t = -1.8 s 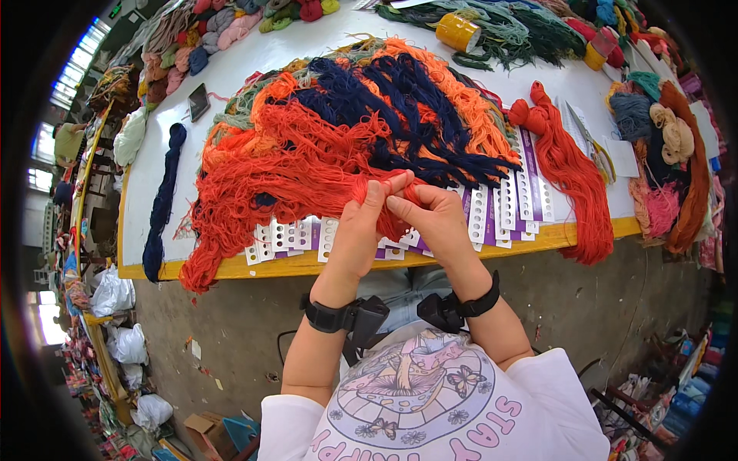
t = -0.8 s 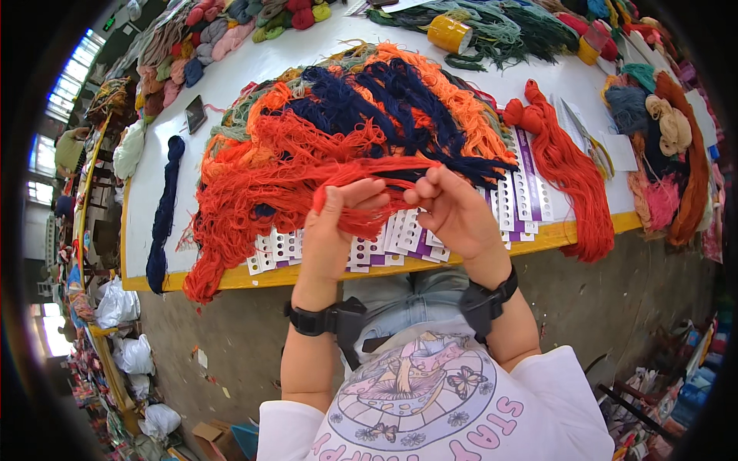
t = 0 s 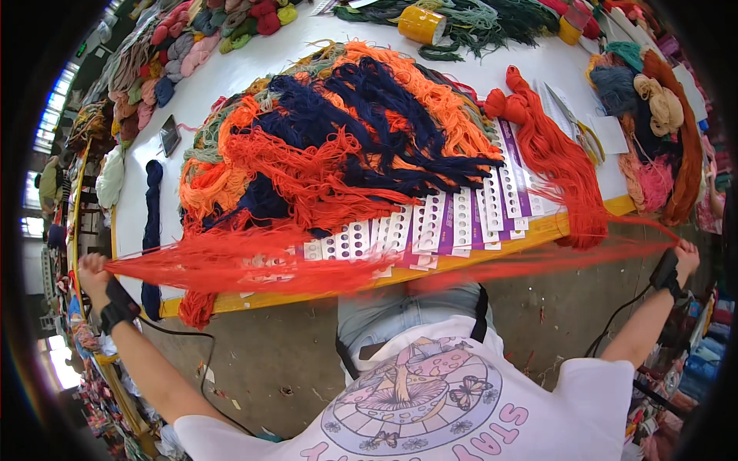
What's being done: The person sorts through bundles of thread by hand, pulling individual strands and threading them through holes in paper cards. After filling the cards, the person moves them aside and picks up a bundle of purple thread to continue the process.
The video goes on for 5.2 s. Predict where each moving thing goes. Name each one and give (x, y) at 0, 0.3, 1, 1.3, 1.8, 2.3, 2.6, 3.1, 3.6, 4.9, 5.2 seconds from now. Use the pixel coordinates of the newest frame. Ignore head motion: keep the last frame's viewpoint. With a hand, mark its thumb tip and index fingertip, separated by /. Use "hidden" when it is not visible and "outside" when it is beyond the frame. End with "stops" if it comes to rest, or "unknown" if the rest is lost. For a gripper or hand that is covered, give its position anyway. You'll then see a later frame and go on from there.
loose red thread bundle: (236, 263) (215, 264) (332, 211) (332, 207) (336, 208) (318, 210) (324, 207) (338, 207) (257, 201) (290, 204) (288, 226)
white and purple punched card: hidden hidden (426, 238) (430, 235) (436, 229) (431, 228) (433, 228) (443, 235) (435, 229) (437, 228) hidden
left hand: (82, 253)/(86, 260) (116, 184)/(116, 192) (426, 206)/(425, 209) (426, 210)/(418, 208) (430, 200)/(435, 205) (389, 198)/(388, 203) (398, 196)/(400, 196) (440, 231)/(435, 229) (219, 148)/(223, 139) (256, 148)/(295, 156) (342, 180)/(397, 177)
right hand: (686, 245)/(686, 251) (637, 187)/(631, 185) (436, 205)/(431, 203) (444, 201)/(444, 198) (444, 203)/(444, 197) (453, 195)/(444, 193) (451, 196)/(445, 194) (447, 199)/(441, 193) (443, 195)/(439, 195) (449, 188)/(450, 183) (375, 222)/(371, 215)

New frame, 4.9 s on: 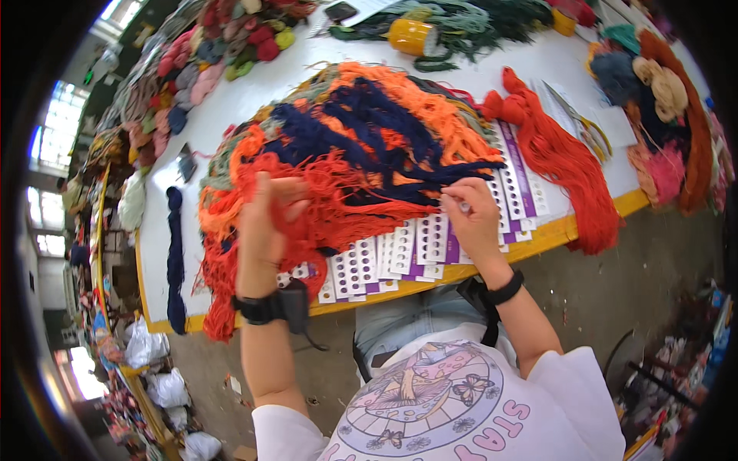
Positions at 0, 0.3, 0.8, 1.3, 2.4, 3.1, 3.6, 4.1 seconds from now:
loose red thread bundle: (294, 225) (288, 247) (282, 253) (281, 253) (281, 255) (283, 253) stops
left hand: (258, 175)/(295, 179) (331, 203)/(388, 193) (316, 213)/(372, 211) (345, 218)/(363, 214) (352, 221)/(367, 219) (343, 216)/(372, 216) (341, 216)/(379, 213) (359, 222)/(374, 223)
right hand: (447, 198)/(448, 192) (369, 238)/(366, 232) (388, 218)/(381, 220) (385, 224)/(376, 225) (386, 223)/(379, 232) (394, 214)/(383, 227) (376, 236)/(373, 236) (382, 228)/(377, 227)

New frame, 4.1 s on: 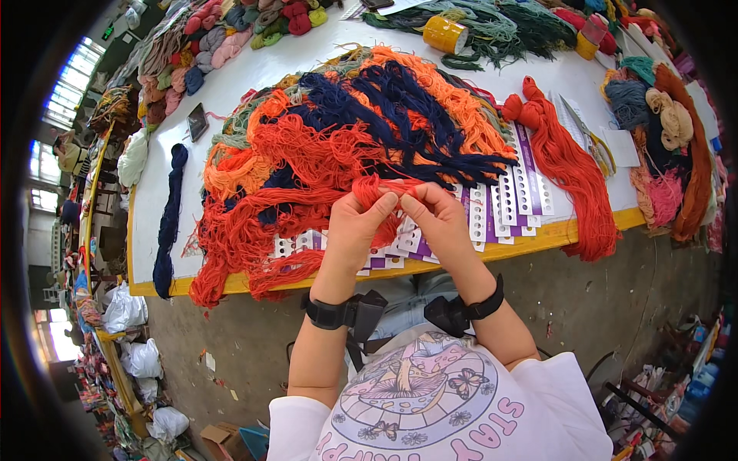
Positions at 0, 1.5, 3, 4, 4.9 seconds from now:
loose red thread bundle: (302, 207) (300, 211) (332, 229) (390, 182) (382, 186)
left hand: (383, 190)/(396, 194) (377, 189)/(391, 187) (207, 203)/(204, 207) (485, 194)/(483, 199) (467, 195)/(471, 198)
right hand: (405, 200)/(398, 199) (416, 197)/(406, 197) (642, 196)/(642, 200) (499, 194)/(485, 192) (482, 194)/(483, 190)

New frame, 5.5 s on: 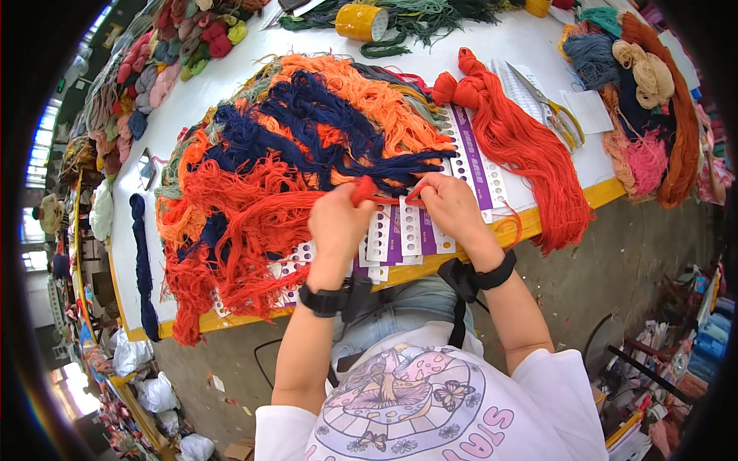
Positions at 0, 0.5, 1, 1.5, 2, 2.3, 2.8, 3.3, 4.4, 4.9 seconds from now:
loose red thread bundle: (288, 213) (292, 211) (308, 209) (292, 205) (299, 199) (260, 197) (268, 233) (253, 242) (255, 237) (257, 233)
left hand: (364, 201)/(356, 198) (376, 190)/(386, 192) (290, 156)/(299, 154) (380, 205)/(378, 196) (384, 201)/(383, 196) (320, 192)/(319, 186) (303, 217)/(352, 208) (313, 235)/(332, 227) (304, 225)/(324, 221) (301, 222)/(322, 222)
right hand: (429, 190)/(422, 192) (423, 200)/(422, 194) (425, 193)/(421, 191) (408, 206)/(411, 199) (415, 207)/(412, 195) (401, 211)/(405, 190) (339, 242)/(336, 235) (338, 250)/(333, 243) (334, 241)/(333, 236) (333, 241)/(335, 237)

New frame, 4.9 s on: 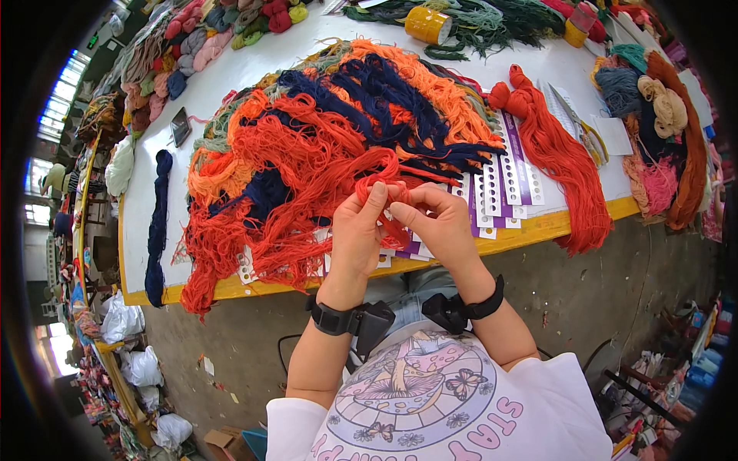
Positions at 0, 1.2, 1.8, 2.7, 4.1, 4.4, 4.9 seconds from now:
loose red thread bundle: (323, 188) (322, 188) (323, 188) (319, 189) (350, 210) (334, 197) (193, 229)
left hand: (375, 182)/(392, 187) (353, 181)/(398, 186) (360, 182)/(403, 186) (350, 183)/(390, 182) (233, 183)/(228, 189) (142, 191)/(142, 199) (67, 180)/(67, 176)
right hand: (399, 207)/(400, 205) (398, 200)/(394, 206) (400, 205)/(393, 204) (408, 202)/(397, 203) (598, 183)/(587, 164) (665, 269)/(664, 274) (662, 309)/(660, 309)

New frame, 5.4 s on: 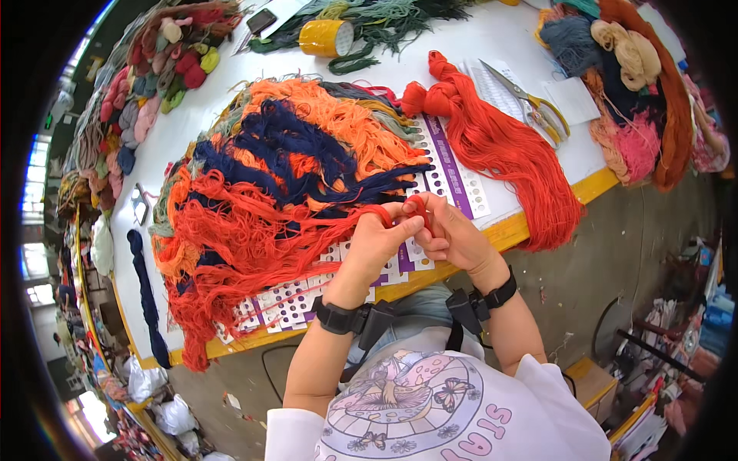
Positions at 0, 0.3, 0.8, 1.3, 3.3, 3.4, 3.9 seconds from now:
loose red thread bundle: (306, 242) (308, 243) (306, 244) (307, 242) (292, 227) (293, 223) (255, 221)
left hand: (418, 218)/(422, 212) (404, 214)/(405, 212) (393, 215)/(386, 217) (398, 212)/(402, 208) (363, 214)/(358, 205) (381, 214)/(372, 210) (325, 200)/(319, 193)
right hand: (440, 196)/(412, 209) (410, 215)/(406, 210) (418, 204)/(421, 206) (411, 210)/(412, 205) (404, 209)/(405, 200) (403, 211)/(404, 204) (401, 214)/(399, 196)

